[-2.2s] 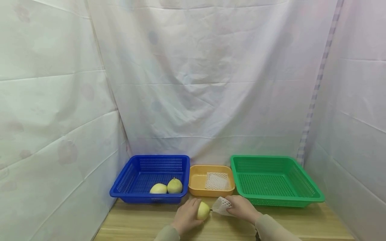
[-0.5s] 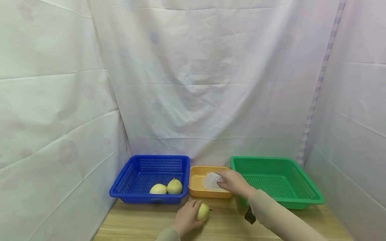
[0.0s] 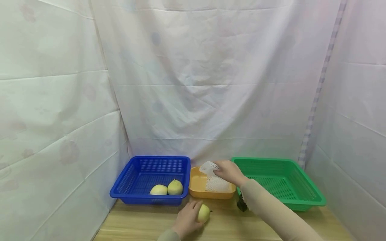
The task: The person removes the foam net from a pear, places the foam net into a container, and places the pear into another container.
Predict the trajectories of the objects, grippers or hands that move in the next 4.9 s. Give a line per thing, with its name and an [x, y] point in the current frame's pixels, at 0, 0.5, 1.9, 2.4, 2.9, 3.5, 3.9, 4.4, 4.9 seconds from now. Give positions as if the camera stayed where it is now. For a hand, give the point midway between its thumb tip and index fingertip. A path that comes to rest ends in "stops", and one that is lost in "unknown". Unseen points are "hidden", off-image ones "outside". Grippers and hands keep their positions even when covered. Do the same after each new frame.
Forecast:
white foam net: [210, 169] [207, 166] [206, 179] [206, 172] [206, 168] [205, 172] [204, 177] [203, 182] [204, 183]
right hand: [212, 168] [211, 167] [208, 180] [213, 175] [212, 172] [210, 177] [207, 181] [208, 187] [208, 186]

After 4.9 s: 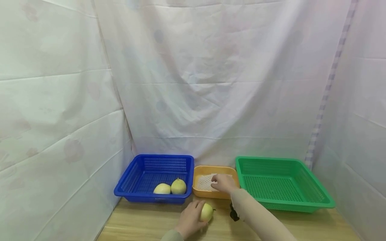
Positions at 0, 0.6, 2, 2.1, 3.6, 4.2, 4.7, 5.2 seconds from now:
yellow pear: [206, 212] [205, 212] [205, 213] [205, 213] [207, 210] [210, 208] [212, 205] [212, 201]
left hand: [206, 214] [206, 215] [206, 215] [206, 215] [208, 211] [210, 210] [213, 207] [213, 203]
right hand: [212, 185] [224, 175] [244, 199] stops

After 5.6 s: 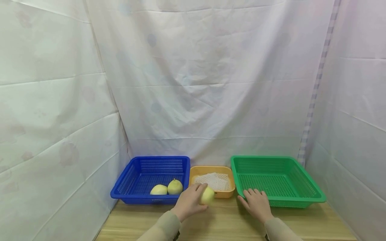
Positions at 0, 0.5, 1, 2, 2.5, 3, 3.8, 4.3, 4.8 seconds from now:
yellow pear: [207, 195] [201, 189] [195, 184] [179, 174] [172, 172] [168, 171] [160, 170] [153, 171] [148, 175]
left hand: [207, 197] [202, 191] [196, 186] [179, 175] [174, 173] [168, 172] [160, 171] [152, 172] [147, 176]

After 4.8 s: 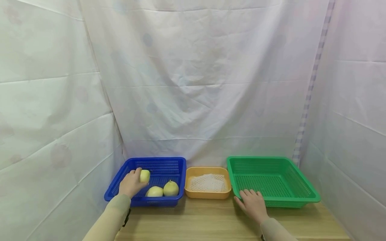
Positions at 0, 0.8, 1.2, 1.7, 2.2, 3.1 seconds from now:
yellow pear: [144, 177] [141, 186] [141, 189] stops
left hand: [143, 178] [140, 186] [141, 190] [140, 191] stops

